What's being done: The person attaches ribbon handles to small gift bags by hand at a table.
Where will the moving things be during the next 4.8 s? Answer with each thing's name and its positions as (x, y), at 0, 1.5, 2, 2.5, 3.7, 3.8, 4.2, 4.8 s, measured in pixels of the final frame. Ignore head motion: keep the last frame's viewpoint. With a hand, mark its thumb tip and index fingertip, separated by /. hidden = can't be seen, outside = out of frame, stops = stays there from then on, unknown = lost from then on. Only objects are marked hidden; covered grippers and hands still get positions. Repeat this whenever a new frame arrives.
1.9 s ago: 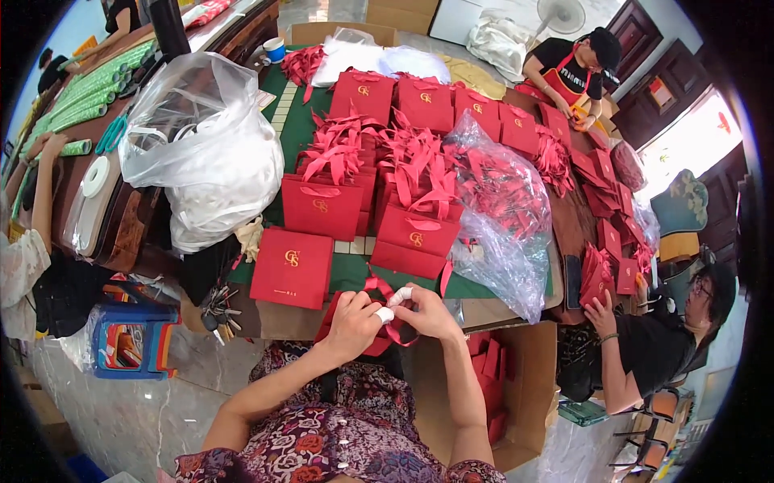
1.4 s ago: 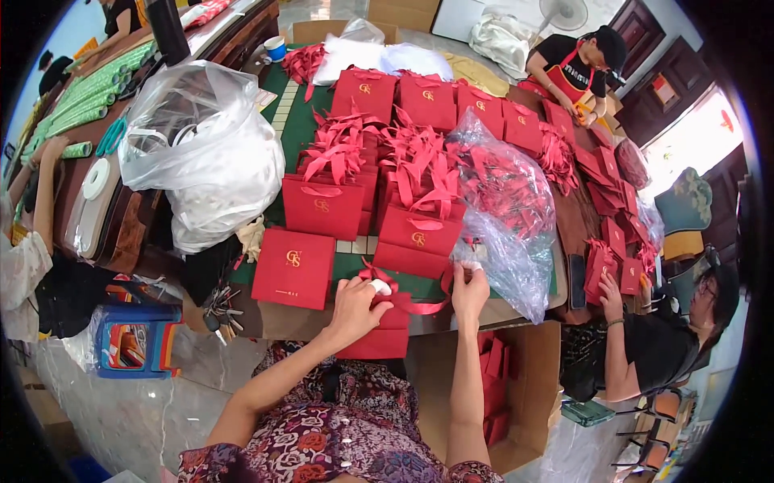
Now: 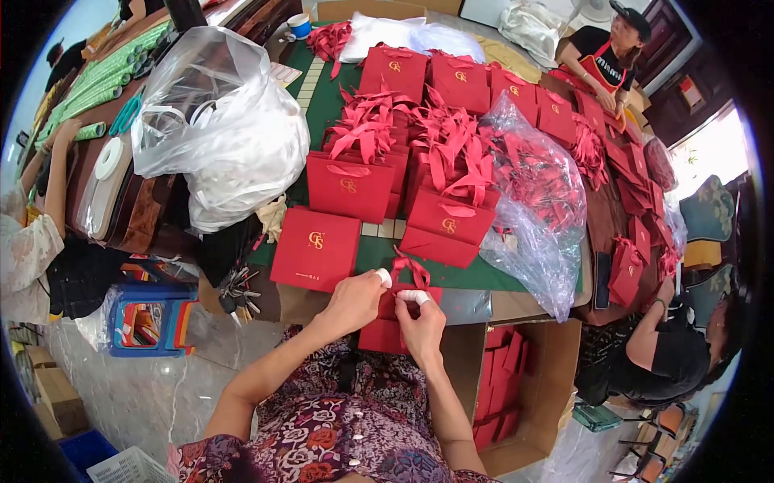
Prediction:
red paper gift bag: (389, 324) (390, 324) (397, 321) (411, 311) (408, 324) (408, 325) (402, 325) (399, 324)
red ribbon handle: (411, 297) (408, 305) (411, 302) (414, 286) (420, 317) stops
left hand: (381, 291)/(382, 284) (384, 294)/(385, 289) (389, 294)/(392, 286) (402, 297)/(393, 279) (397, 305)/(393, 289) (397, 301)/(393, 286) (404, 286)/(399, 281) (416, 272)/(411, 266)
right hand: (400, 301)/(403, 295) (397, 303)/(403, 299) (400, 298)/(406, 293) (432, 287)/(428, 288) (421, 263)/(421, 265) (429, 262)/(429, 264) (418, 276)/(425, 271) (429, 271)/(430, 273)

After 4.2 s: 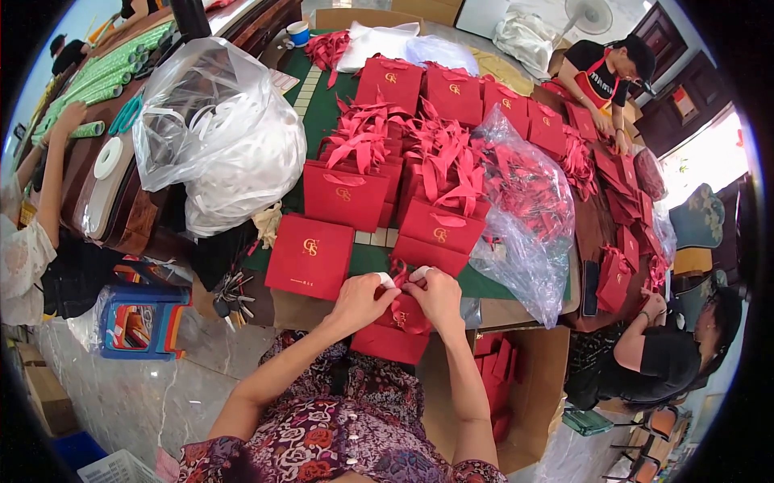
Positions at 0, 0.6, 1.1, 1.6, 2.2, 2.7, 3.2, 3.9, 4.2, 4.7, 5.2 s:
red paper gift bag: (393, 331) (391, 330) (392, 329) (406, 312) (384, 327) (367, 202) (354, 206) (350, 201) (351, 194) (354, 187) (350, 196)
red paper gift bag: (310, 256) (310, 256) (310, 256) (310, 256) (310, 256) (310, 256) (321, 266) (321, 273) stops
red ribbon handle: (411, 324) (410, 325) (408, 319) (424, 286) (412, 269) (383, 148) (363, 165) hidden hidden hidden hidden
left hand: (396, 293)/(391, 289) (407, 280)/(402, 274) (405, 285)/(405, 279) (400, 315)/(391, 274) (369, 331)/(373, 288) (323, 230)/(310, 200) (334, 255)/(320, 229) (336, 257)/(317, 228) (337, 226)/(323, 199) (343, 209)/(335, 180) (336, 228)/(329, 199)
right hand: (410, 284)/(417, 279) (420, 279)/(421, 281) (415, 282)/(419, 281) (444, 275)/(443, 278) (453, 250)/(449, 244) (406, 211)/(415, 200) (381, 205)/(391, 194) (379, 206)/(392, 193) (367, 214)/(377, 196) (372, 214)/(375, 184) (441, 256)/(443, 249)

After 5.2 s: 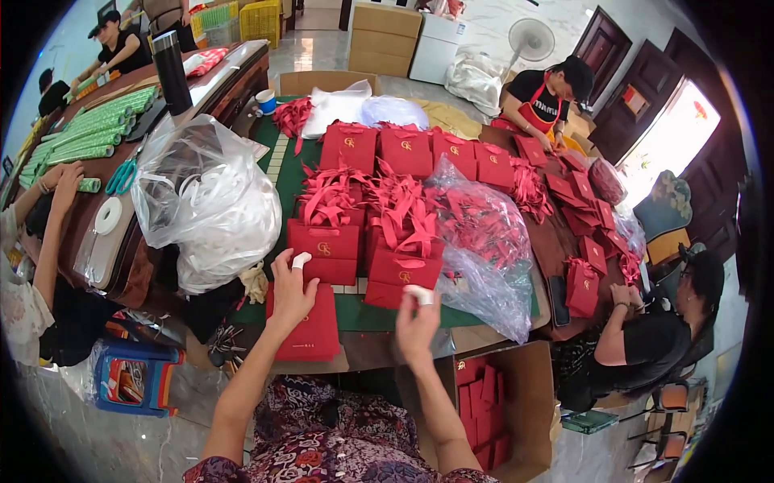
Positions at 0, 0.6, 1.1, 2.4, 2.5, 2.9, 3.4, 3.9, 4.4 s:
red paper gift bag: (304, 322) (301, 320) (305, 321) (377, 356) (377, 356) (383, 357) (378, 361) (380, 360) hidden
red ribbon handle: hidden hidden (424, 324) (436, 309) (437, 309) (437, 311) (430, 306) (438, 306) hidden
left hand: (314, 281)/(305, 256) (324, 328)/(318, 308) (308, 312)/(299, 288) (377, 340)/(380, 327) (377, 340)/(381, 328) (382, 344)/(386, 330) (382, 339)/(386, 326) (391, 330)/(388, 320) (396, 330)/(390, 320)
right hand: (409, 295)/(410, 289) (458, 292)/(463, 291) (405, 358)/(407, 349) (394, 344)/(397, 336) (394, 344)/(397, 337) (397, 341)/(400, 336) (397, 335)/(403, 327) (404, 327)/(412, 317) (402, 327)/(408, 317)

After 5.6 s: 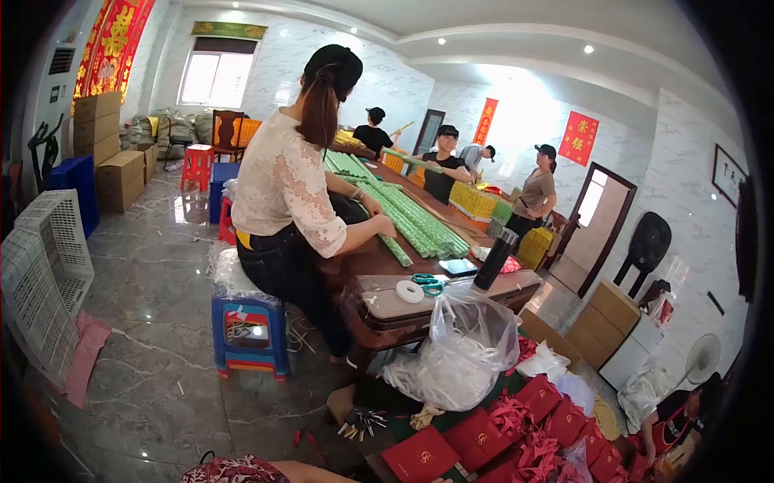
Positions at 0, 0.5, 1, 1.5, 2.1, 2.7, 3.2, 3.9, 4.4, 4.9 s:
left hand: outside outside outside/(438, 481) outside outside outside outside outside outside outside

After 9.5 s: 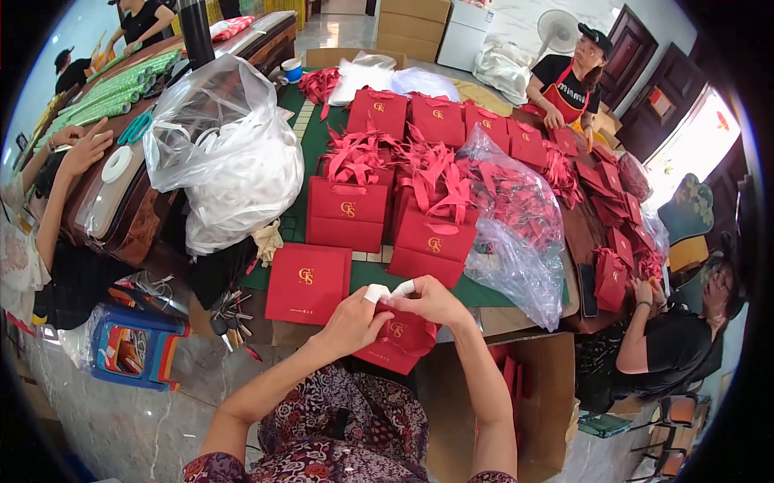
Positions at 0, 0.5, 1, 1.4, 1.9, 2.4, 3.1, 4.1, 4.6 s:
red paper gift bag: (395, 336) (395, 347) (396, 342) (396, 342) (398, 334) (401, 326) (380, 320) (393, 330) (391, 333)
red ribbon handle: (414, 347) (411, 342) (412, 341) (414, 345) (420, 340) (422, 330) (423, 301) (438, 290) (433, 289)
left hand: (390, 316)/(386, 297) (395, 305)/(383, 299) (394, 303)/(388, 297) (399, 308)/(392, 304) (392, 309)/(382, 268) (385, 340)/(378, 309) (369, 329)/(363, 304) (419, 365)/(424, 331) (402, 323)/(404, 295)
right hand: (391, 307)/(386, 306) (418, 276)/(418, 274) (414, 297)/(417, 294) (408, 301)/(405, 292) (434, 293)/(430, 291) (448, 284)/(442, 282) (459, 292)/(471, 277) (490, 259)/(488, 250) (486, 267)/(490, 263)

